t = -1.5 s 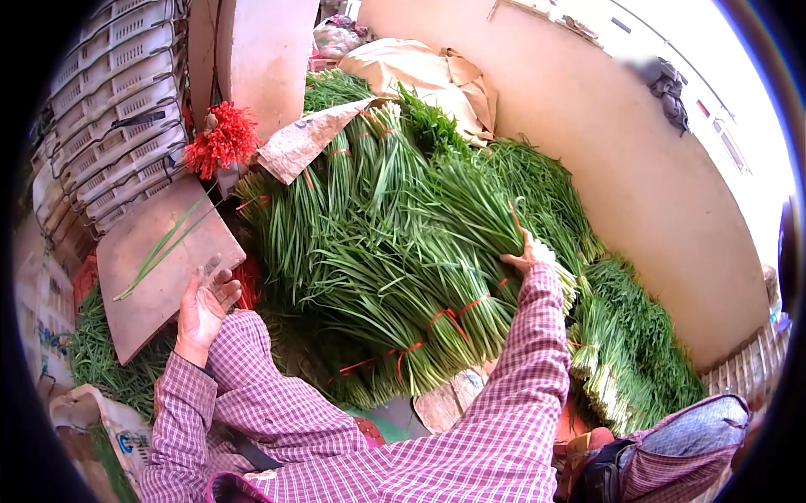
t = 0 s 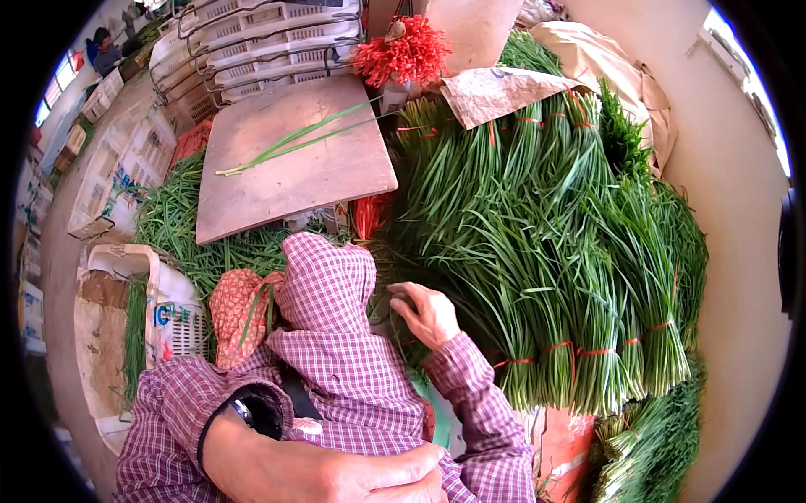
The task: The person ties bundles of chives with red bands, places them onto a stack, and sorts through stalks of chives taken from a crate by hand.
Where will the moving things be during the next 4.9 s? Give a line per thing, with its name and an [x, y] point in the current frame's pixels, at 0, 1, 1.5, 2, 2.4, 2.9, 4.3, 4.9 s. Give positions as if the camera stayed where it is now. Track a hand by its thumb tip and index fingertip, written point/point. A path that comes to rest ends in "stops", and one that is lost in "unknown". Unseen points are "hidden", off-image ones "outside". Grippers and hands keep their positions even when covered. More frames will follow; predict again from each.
red tying band: hidden hidden [421, 158] [209, 208] [211, 197] [258, 174] stops
loose chive stalk with long leaves: [287, 145] [287, 145] [287, 145] [287, 145] [306, 133] [285, 150] hidden hidden
white cardboard-lined crate of chives: [132, 340] [132, 340] [132, 340] [132, 340] [132, 340] [132, 340] [122, 398] [125, 397]
left hand: outside [206, 295]/[207, 292] [284, 232]/[296, 221] [209, 187]/[228, 186] [207, 173]/[218, 181] [221, 179]/[210, 164] [177, 440]/[172, 439] [159, 446]/[152, 440]
right hand: [394, 302]/[395, 290] [378, 201]/[376, 202] [396, 190]/[397, 192] [266, 169]/[265, 162] [284, 132]/[287, 127] [269, 148]/[272, 141] [147, 352]/[132, 347] [139, 345]/[145, 329]

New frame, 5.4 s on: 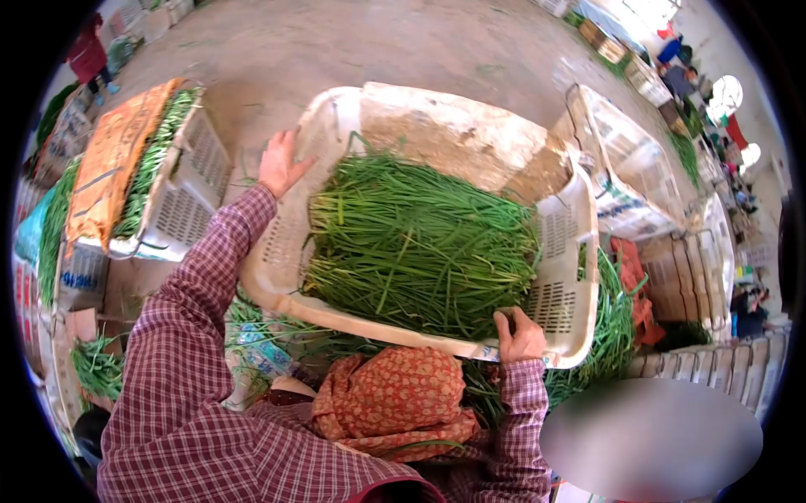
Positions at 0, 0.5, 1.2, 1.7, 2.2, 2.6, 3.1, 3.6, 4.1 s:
white cardboard-lined crate of chives: [422, 226] [439, 229] [494, 243] [504, 243] [485, 233] [473, 240] [461, 257] stops
large untied bunch of chives: hidden hidden [486, 210] [489, 212] [492, 187] [502, 155] [539, 245] [517, 434] [465, 439]
small handful of chive stalks: hidden hidden hidden hidden hidden hidden hidden [658, 499] outside
left hand: [309, 153]/[297, 124] [466, 215]/[464, 187] [479, 223]/[484, 195] [481, 227]/[487, 195] [480, 199]/[488, 179] [502, 155]/[507, 130] [568, 192]/[571, 184] [555, 428]/[559, 391] [494, 434]/[530, 399]
right hand: [501, 315]/[504, 314] [527, 320]/[530, 322] [539, 322]/[543, 321] [542, 324]/[547, 321] [542, 322]/[546, 323] [544, 323]/[551, 320] [553, 387]/[618, 342] outside/[681, 480] outside

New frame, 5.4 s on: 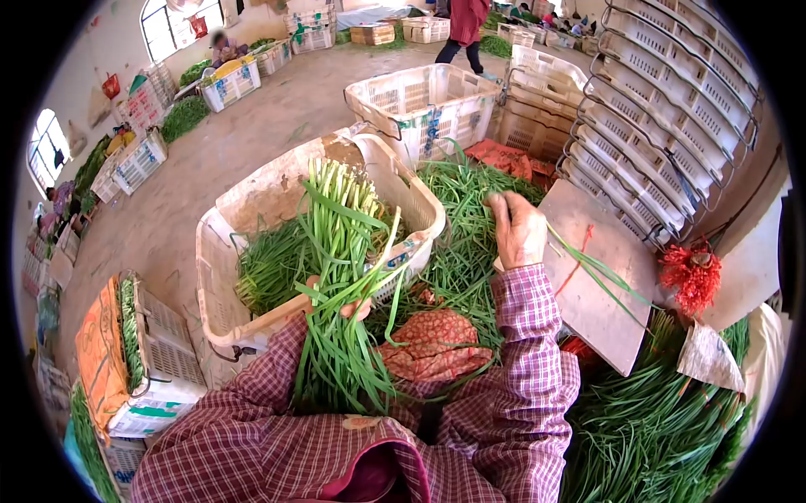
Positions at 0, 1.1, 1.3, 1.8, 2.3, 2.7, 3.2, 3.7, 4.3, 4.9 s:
large untied bunch of chives: [340, 279] [362, 286] [366, 319] [343, 283] [352, 265] [344, 268] [337, 271] [347, 275] [350, 275] [336, 266]
small handful of chive stalks: [497, 220] [399, 304] [397, 310] [391, 325] [420, 260] [494, 249] [474, 259] [421, 263] [410, 255] [511, 247]
left hand: [307, 309]/[365, 296] [338, 253]/[370, 253] [334, 284]/[377, 288] [340, 304]/[354, 301] [341, 313]/[352, 269] [322, 318]/[336, 269] [318, 317]/[328, 279] [333, 322]/[338, 279] [342, 320]/[346, 289] [310, 304]/[311, 263]
right hand: [493, 195]/[494, 205] [379, 315]/[416, 272] [362, 350]/[397, 313] [375, 337]/[384, 318] [392, 264]/[418, 239] [475, 240]/[465, 242] [455, 262]/[470, 243] [417, 266]/[422, 259] [388, 260]/[428, 234] [502, 255]/[514, 245]

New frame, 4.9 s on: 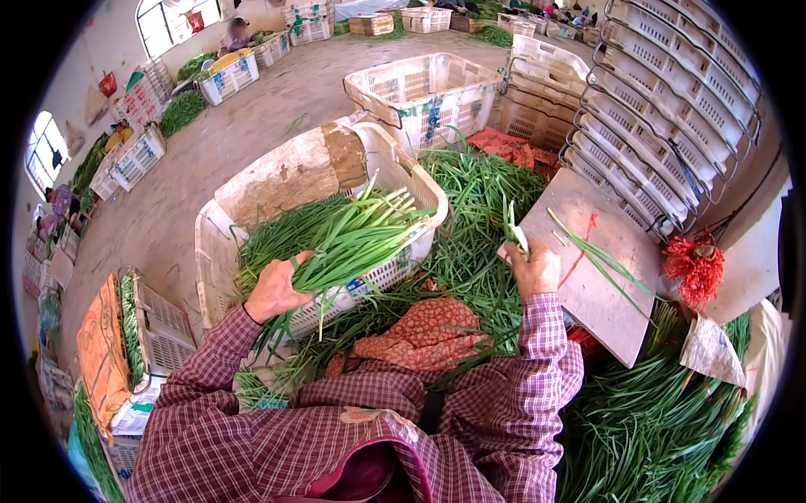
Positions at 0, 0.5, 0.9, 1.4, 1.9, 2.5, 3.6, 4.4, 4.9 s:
large untied bunch of chives: [338, 255] [333, 255] [321, 254] [325, 260] [316, 255] [323, 262] [331, 265] [309, 254] [316, 259]
small handful of chive stalks: [516, 235] [455, 239] [488, 240] [427, 244] [486, 247] [414, 271] [397, 242] [468, 261] [441, 259]
left hand: [311, 295]/[312, 253] [318, 279]/[325, 239] [294, 271]/[317, 228] [307, 264]/[338, 238] [290, 259]/[319, 232] [305, 261]/[343, 240] [322, 258]/[347, 257] [286, 251]/[316, 228] [294, 252]/[331, 235]
right hand: [508, 243]/[519, 233] [456, 242]/[465, 237] [479, 240]/[484, 225] [421, 254]/[420, 233] [487, 252]/[484, 236] [423, 275]/[415, 253] [390, 254]/[390, 237] [465, 270]/[457, 249] [454, 261]/[451, 249]

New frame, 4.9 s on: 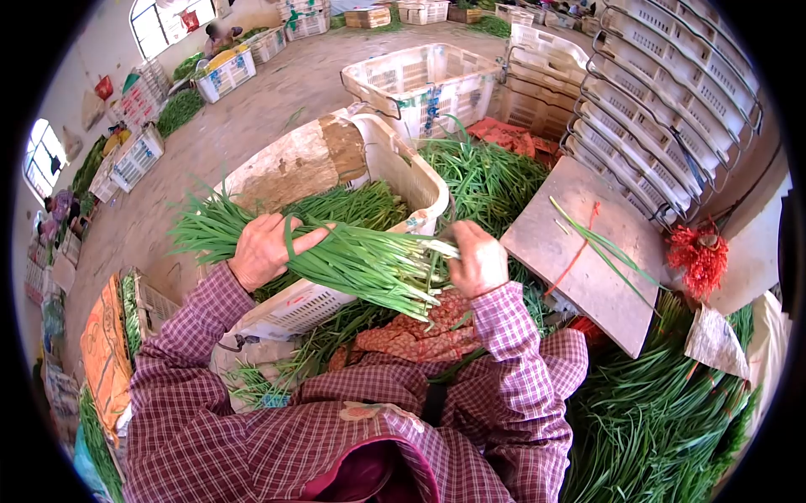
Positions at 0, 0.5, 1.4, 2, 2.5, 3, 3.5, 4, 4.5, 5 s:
large untied bunch of chives: [315, 251] [300, 244] [298, 247] [296, 247] [292, 253] [292, 232] [320, 244] [326, 253] [321, 257] [331, 259]
small handful of chive stalks: [442, 249] [482, 256] [469, 256] [395, 270] [387, 271] [489, 260] [444, 243] [410, 238] [495, 230] [403, 244]
left hand: [292, 245]/[329, 227] [275, 243]/[302, 219] [270, 241]/[304, 220] [273, 238]/[307, 221] [277, 242]/[311, 223] [271, 260]/[277, 222] [304, 304]/[314, 257] [306, 314]/[317, 264] [299, 313]/[301, 270] [309, 321]/[316, 273]
right hand: [455, 251]/[452, 238] [477, 259]/[473, 237] [464, 254]/[466, 247] [395, 275]/[395, 253] [393, 271]/[397, 259] [488, 258]/[494, 253] [420, 241]/[426, 231] [390, 238]/[397, 227] [488, 226]/[498, 224] [402, 239]/[409, 231]

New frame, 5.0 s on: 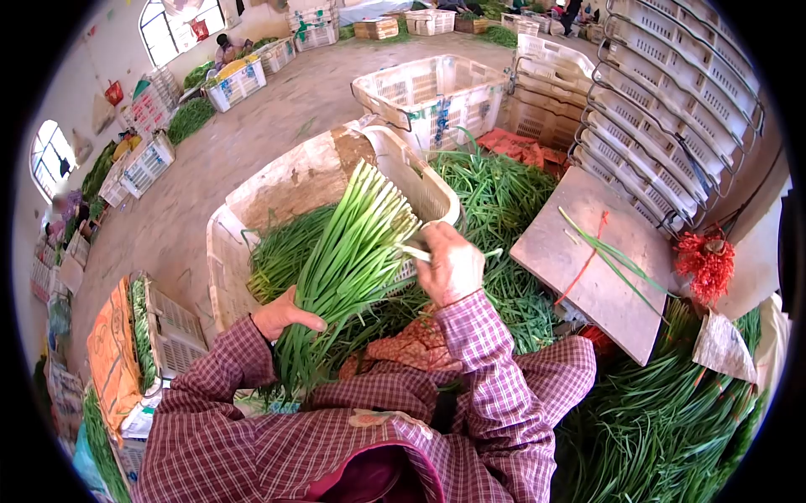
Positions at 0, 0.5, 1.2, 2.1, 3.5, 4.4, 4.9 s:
large untied bunch of chives: [345, 268] [363, 282] [364, 298] [345, 282] [490, 316] [463, 315] [444, 308]
small handful of chive stalks: [417, 254] [423, 244] [443, 237] [468, 250] hidden hidden hidden
left hand: [322, 329]/[329, 282] [346, 340]/[357, 291] [346, 348]/[355, 299] [327, 335]/[338, 300] [479, 376]/[475, 329] [398, 172]/[388, 120] [456, 246]/[458, 227]
right hand: [416, 249]/[423, 241] [406, 243]/[424, 221] [420, 241]/[435, 216] [468, 247]/[464, 236] [522, 245]/[490, 242] [495, 260]/[480, 244] [463, 252]/[462, 229]

